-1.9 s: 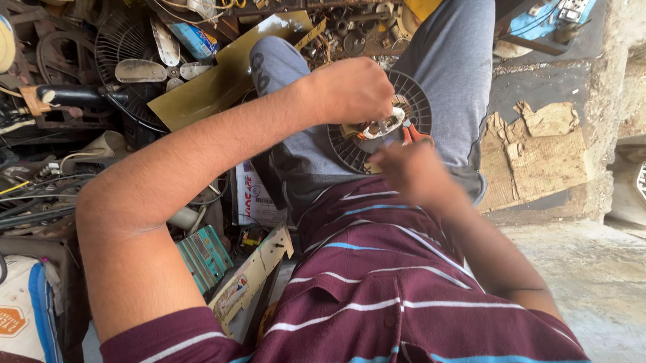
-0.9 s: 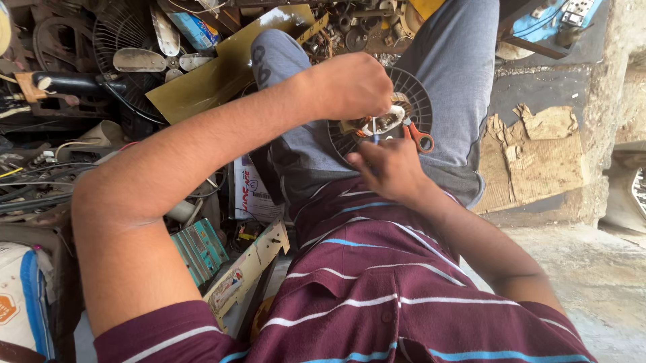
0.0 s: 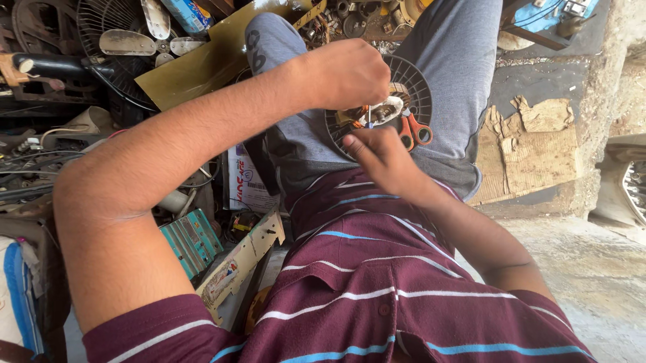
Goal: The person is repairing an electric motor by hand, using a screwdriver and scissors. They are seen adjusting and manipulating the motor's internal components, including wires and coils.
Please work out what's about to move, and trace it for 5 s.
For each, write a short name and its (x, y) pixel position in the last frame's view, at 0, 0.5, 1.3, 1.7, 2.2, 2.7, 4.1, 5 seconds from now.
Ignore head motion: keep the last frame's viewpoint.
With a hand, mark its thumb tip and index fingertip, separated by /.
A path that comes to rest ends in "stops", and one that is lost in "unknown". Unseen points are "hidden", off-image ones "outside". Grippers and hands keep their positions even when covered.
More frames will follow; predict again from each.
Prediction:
blue-handled screwdriver: (368, 121) (388, 118) (381, 119) (389, 103) hidden hidden hidden (402, 147)
right hand: (352, 142)/(366, 159) (387, 127)/(398, 154) (372, 135)/(388, 152) (402, 103)/(413, 125) (369, 102)/(384, 124) (363, 115)/(368, 135) (385, 114)/(384, 130) (416, 201)/(429, 204)

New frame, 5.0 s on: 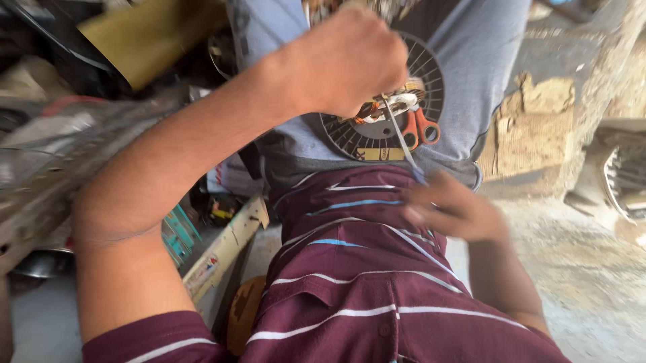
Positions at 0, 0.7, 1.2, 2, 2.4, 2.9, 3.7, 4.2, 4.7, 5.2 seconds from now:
blue-handled screwdriver: (408, 153) (431, 66) stops
orange-handled scissors: (418, 119) hidden hidden hidden (418, 128) (427, 127) (394, 131) (391, 128) (393, 126) (392, 122)
motor stator with coils: (390, 103) (393, 93) (388, 80) (384, 95) (383, 101) (389, 96) (389, 94) stops
left hand: (355, 78)/(359, 82) (396, 145)/(356, 70) (398, 132)/(356, 59) (398, 126)/(349, 58) (392, 104)/(360, 70) (391, 91)/(380, 64) (387, 95)/(376, 66) stops
right hand: (416, 211)/(429, 212) (448, 139)/(435, 126) (452, 135)/(460, 116) (419, 153)/(425, 135) (406, 148)/(428, 115) (428, 149)/(433, 115) (424, 143)/(384, 150) (419, 136)/(384, 151) (420, 133)/(388, 149) (416, 125)/(385, 142)

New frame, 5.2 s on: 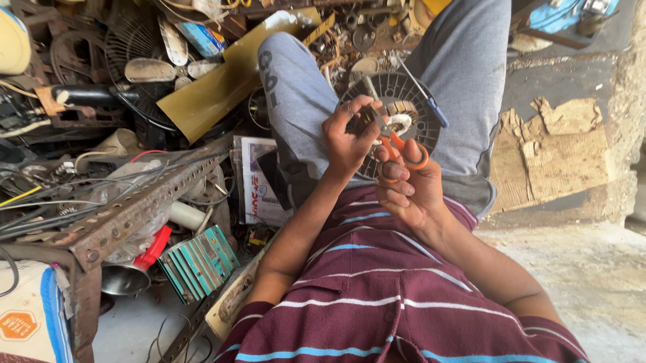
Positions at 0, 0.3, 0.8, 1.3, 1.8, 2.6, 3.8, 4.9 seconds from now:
orange-handled scissors: (391, 138) (390, 140) (389, 137) (450, 142) (428, 154) (416, 165) stops
left hand: (383, 120)/(372, 101) (385, 119)/(372, 102) (386, 123)/(374, 106) (386, 120)/(363, 91) (385, 123)/(356, 85) (375, 125)/(351, 90) (368, 119)/(352, 87) (385, 123)/(378, 122)
right hand: (414, 140)/(389, 157) (410, 142)/(386, 156) (408, 135)/(385, 149) (435, 162)/(442, 141) (428, 167)/(442, 151) (423, 141)/(412, 133) (393, 122)/(380, 110) (400, 119)/(396, 112)

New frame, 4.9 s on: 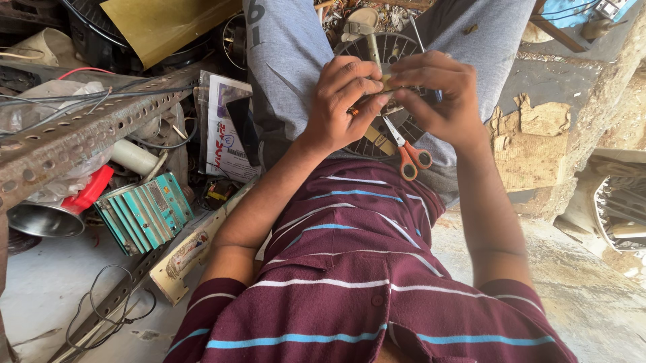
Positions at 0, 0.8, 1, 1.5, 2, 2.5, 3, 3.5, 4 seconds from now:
blue-handled screwdriver: (418, 36) (500, 86) (475, 65) (449, 63) (451, 59) (452, 62) stops
left hand: (383, 95)/(376, 92) (391, 96)/(379, 94) (391, 90)/(378, 92) (392, 89)/(377, 74) (392, 94)/(372, 95) (392, 89)/(375, 85) (392, 89)/(377, 89) (392, 94)/(378, 85) (390, 92)/(372, 72)
right hand: (400, 93)/(398, 84) (489, 106)/(489, 90) (510, 68)/(466, 76) (444, 66)/(440, 58) (435, 55)/(444, 58) (437, 61)/(448, 58) (437, 62)/(451, 62) stops

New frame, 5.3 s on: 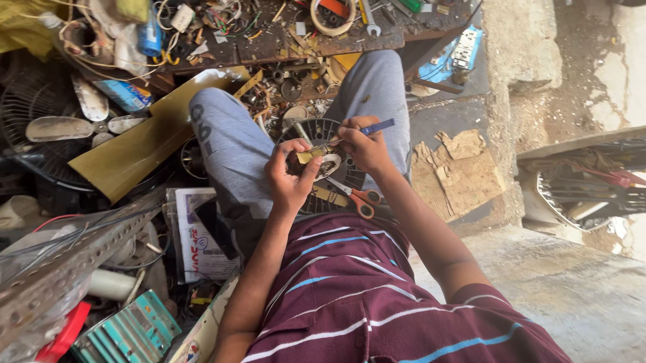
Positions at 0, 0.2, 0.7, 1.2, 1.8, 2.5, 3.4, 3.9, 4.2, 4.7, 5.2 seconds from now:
blue-handled screwdriver: (355, 134) (361, 137) (357, 137) (391, 139) (358, 176) hidden hidden hidden hidden hidden (353, 163)
left hand: (320, 158)/(304, 151) (322, 157)/(307, 149) (325, 152)/(308, 145) (332, 152)/(313, 138) (325, 154)/(319, 147) (331, 162)/(324, 159) (330, 170)/(321, 148) (328, 169)/(324, 146) (325, 169)/(326, 144) (329, 173)/(319, 145) (328, 173)/(309, 147)
right hand: (343, 129)/(361, 142) (344, 132)/(353, 138) (348, 124)/(362, 134) (385, 121)/(383, 120) (367, 164)/(357, 158) (366, 171)/(355, 168) (356, 181)/(352, 174) (356, 183)/(352, 175) (356, 182)/(353, 175) (358, 185)/(352, 174) (373, 189)/(360, 182)

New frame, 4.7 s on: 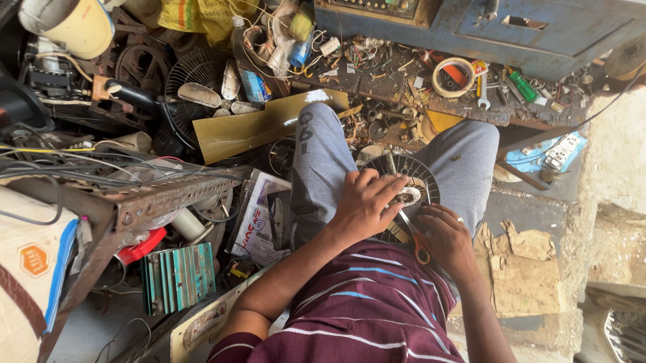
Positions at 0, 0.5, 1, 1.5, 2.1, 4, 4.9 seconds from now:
orange-handled scissors: (416, 237) (416, 237) (416, 237) (411, 232) (406, 236) (402, 231) (402, 231)
silver open-end wrench: (482, 90) (482, 90) hidden hidden hidden hidden (430, 168)
left hand: (403, 206)/(405, 178) (405, 205)/(398, 176) (371, 166)/(369, 149) (359, 176)/(359, 163) (384, 214)/(378, 207) (407, 195)/(390, 159) (407, 191)/(385, 161)
right hand: (421, 230)/(420, 218) (433, 239)/(425, 228) (452, 212)/(450, 202) (404, 259)/(404, 239) (409, 248)/(405, 235) unknown

